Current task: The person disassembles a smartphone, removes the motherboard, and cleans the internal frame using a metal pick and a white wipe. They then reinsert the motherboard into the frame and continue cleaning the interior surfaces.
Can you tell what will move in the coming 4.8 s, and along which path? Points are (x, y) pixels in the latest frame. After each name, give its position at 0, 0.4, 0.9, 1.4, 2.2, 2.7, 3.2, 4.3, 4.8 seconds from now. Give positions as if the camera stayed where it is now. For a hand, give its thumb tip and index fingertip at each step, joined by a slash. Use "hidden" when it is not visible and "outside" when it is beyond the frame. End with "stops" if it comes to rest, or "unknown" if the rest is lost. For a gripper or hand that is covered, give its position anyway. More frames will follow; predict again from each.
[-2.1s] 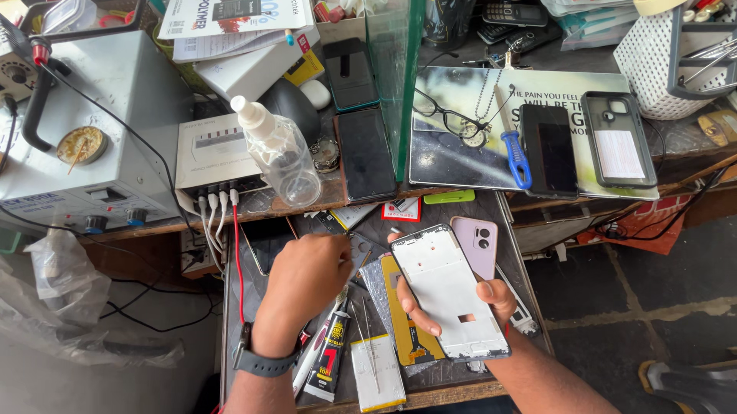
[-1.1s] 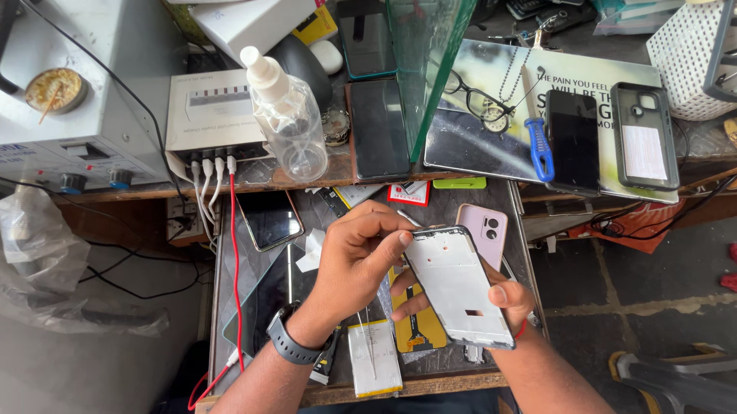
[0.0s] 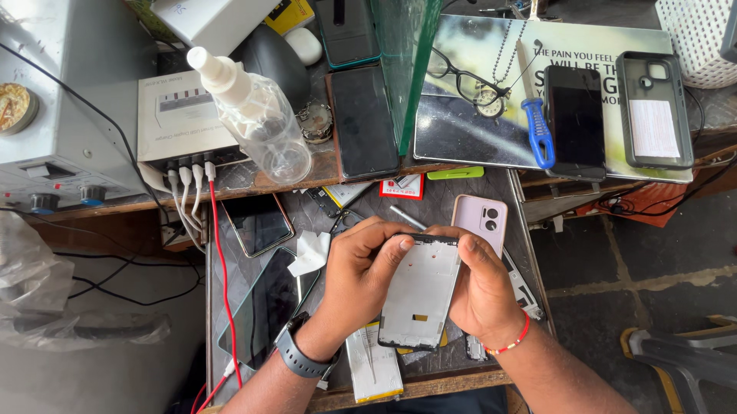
opened smartphone frame with motherboard: (419, 291) (421, 290) (422, 290) (411, 295) (417, 295) (419, 293) (417, 285) (429, 265) (420, 279)
left hand: (412, 240)/(413, 238) (414, 238)/(411, 232) (416, 243)/(403, 231) (411, 240)/(396, 232) (405, 239)/(406, 236) (407, 236)/(408, 234) (401, 229)/(399, 223) (398, 234)/(400, 217) (391, 235)/(385, 224)
right hand: (469, 238)/(433, 235) (467, 238)/(433, 239) (460, 253)/(428, 242) (438, 265)/(423, 238) (442, 263)/(422, 243) (444, 262)/(427, 238) (438, 274)/(420, 228) (430, 254)/(445, 209) (421, 268)/(418, 254)

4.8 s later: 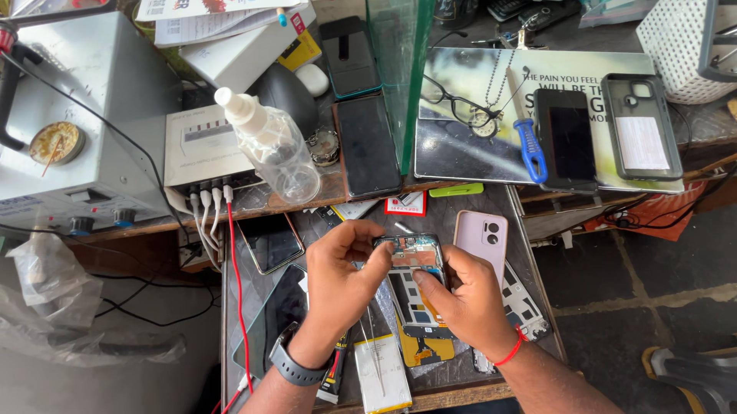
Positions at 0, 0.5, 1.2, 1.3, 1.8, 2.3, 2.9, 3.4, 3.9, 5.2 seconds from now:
opened smartphone frame with motherboard: (416, 286) (414, 287) (410, 285) (409, 285) (411, 287) (408, 286) (417, 276) (487, 288) (435, 269) (409, 288)
left hand: (387, 245)/(382, 236) (392, 245)/(381, 241) (392, 246)/(381, 239) (392, 245)/(381, 238) (392, 244)/(380, 235) (395, 244)/(380, 238) (386, 248)/(394, 226) (398, 252)/(408, 243) (393, 242)/(388, 233) (389, 257)/(387, 249)
right hand: (417, 276)/(414, 263) (416, 277)/(413, 266) (412, 279)/(410, 264) (411, 279)/(410, 264) (412, 277)/(409, 262) (412, 279)/(411, 266) (431, 256)/(420, 236) (475, 244)/(424, 250) (447, 243)/(439, 223) (409, 282)/(417, 269)

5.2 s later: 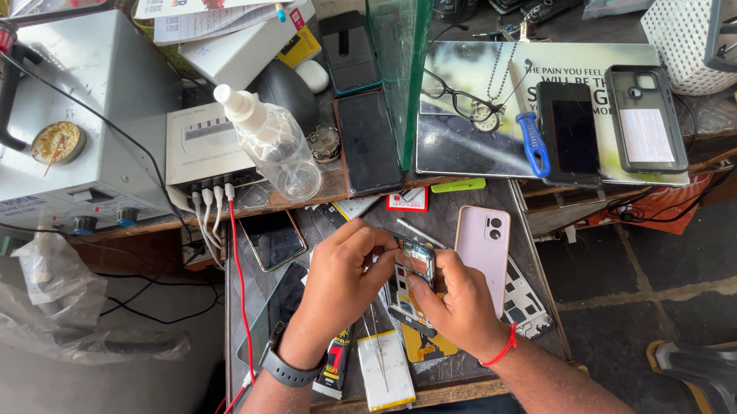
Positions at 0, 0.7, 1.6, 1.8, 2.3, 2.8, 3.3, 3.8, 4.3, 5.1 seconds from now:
opened smartphone frame with motherboard: (412, 285) (413, 288) (412, 284) (413, 284) (427, 280) (431, 279) (432, 278) (431, 279) (428, 284) (421, 284)
tiny black phone component: hidden hidden hidden hidden (422, 251) (430, 257) (430, 262) (432, 260) (423, 280) (420, 270)
left hand: (392, 255)/(390, 246) (397, 247)/(399, 229) (405, 243)/(400, 233) (400, 240)/(396, 233) (414, 253)/(414, 257) (424, 261)/(422, 263) (425, 266)/(425, 262) (417, 261)/(415, 260) (396, 242)/(389, 237) (314, 337)/(325, 326)
right hand: (413, 279)/(421, 266) (414, 275)/(423, 263) (416, 272)/(424, 259) (417, 270)/(422, 248) (428, 262)/(427, 249) (431, 268)/(430, 258) (435, 268)/(435, 260) (437, 267)/(435, 262) (427, 282)/(429, 274) (421, 272)/(423, 266)

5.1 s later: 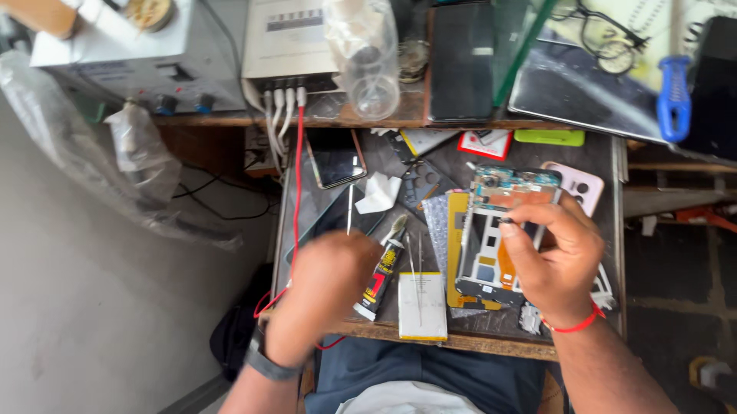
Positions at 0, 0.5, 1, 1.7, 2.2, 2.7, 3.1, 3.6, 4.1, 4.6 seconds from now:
opened smartphone frame with motherboard: (504, 236) (508, 244) (491, 256) (489, 256) (487, 253) (484, 246) (482, 250) (480, 251) (487, 257) (488, 258)
metal tweezers: (416, 276) (425, 272) (435, 267) (433, 260) (434, 253) (433, 258) (428, 252) (380, 281) (444, 239) (450, 240)
tiny black phone component: (507, 221) (512, 226) (486, 244) (483, 247) (480, 243) (478, 242) (477, 241) (475, 240) hidden hidden
left hand: (372, 260)/(385, 252) (409, 306)/(423, 291) (454, 258)/(452, 244) (453, 253)/(452, 236) (455, 247)/(454, 225) (454, 245)/(449, 228) (449, 241)/(441, 224) (405, 255)/(404, 249) (462, 223)/(473, 199) (458, 226)/(473, 206)
right hand: (507, 223)/(513, 218) (512, 232)/(514, 227) (488, 249)/(493, 241) (480, 250)/(484, 244) (482, 248)/(485, 241) (476, 248)/(481, 239) (477, 247)/(481, 240) (478, 247)/(482, 237) (485, 253)/(482, 243) (479, 257)/(479, 246)

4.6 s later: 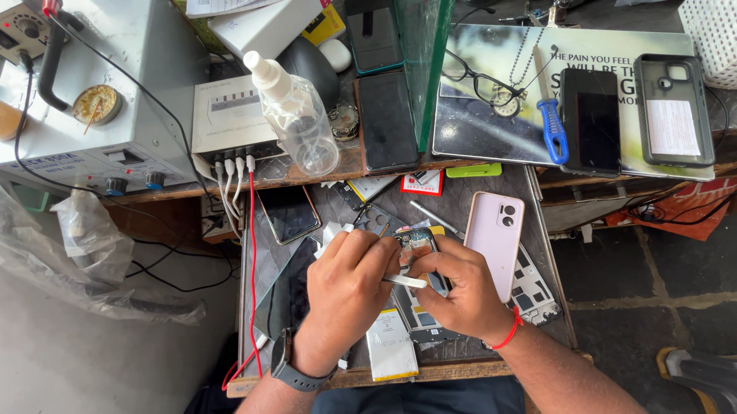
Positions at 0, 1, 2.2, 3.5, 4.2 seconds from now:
metal tweezers: (386, 276) (399, 291) (374, 281) (352, 246) (381, 292)
tiny black phone component: hidden hidden hidden (408, 281) (412, 261)
left hand: (390, 262)/(396, 243) (394, 270)/(401, 256) (380, 261)/(385, 240) (375, 245)/(366, 231) (405, 271)/(401, 259)
right hand: (417, 286)/(415, 276) (408, 285)/(413, 274) (414, 288)/(413, 279) (414, 288)/(414, 281) (417, 268)/(416, 264)

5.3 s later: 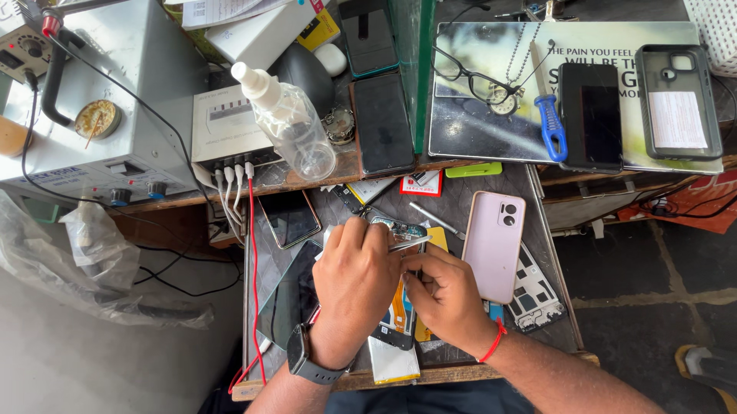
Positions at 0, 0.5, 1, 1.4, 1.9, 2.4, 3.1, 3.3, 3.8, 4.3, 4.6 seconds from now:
opened smartphone frame with motherboard: (400, 287) (399, 288) (391, 301) (406, 302) (415, 305) (411, 300) (412, 300) (414, 303) (411, 302) (411, 297) (410, 281)
metal tweezers: (397, 247) (400, 251) (349, 235) (365, 241) (372, 247) (374, 242) (381, 244) (383, 246) (377, 244) (372, 236) (352, 229)
left hand: (392, 249)/(383, 248) (390, 259)/(387, 249) (371, 245)/(371, 229) (387, 250)/(385, 248) (395, 257)/(393, 252) (393, 254)/(392, 248) (395, 253)/(395, 244) (398, 255)/(395, 246) (394, 251)/(388, 257) (387, 240)/(396, 241) (382, 234)/(388, 242)
right hand: (407, 277)/(401, 272) (405, 282)/(399, 280) (404, 281)/(398, 261) (401, 270)/(398, 238) (409, 262)/(405, 247) (411, 260)/(404, 241) (413, 260)/(406, 242) (415, 261)/(407, 242) (411, 263)/(404, 246) (415, 254)/(413, 231) (407, 249)/(405, 231)

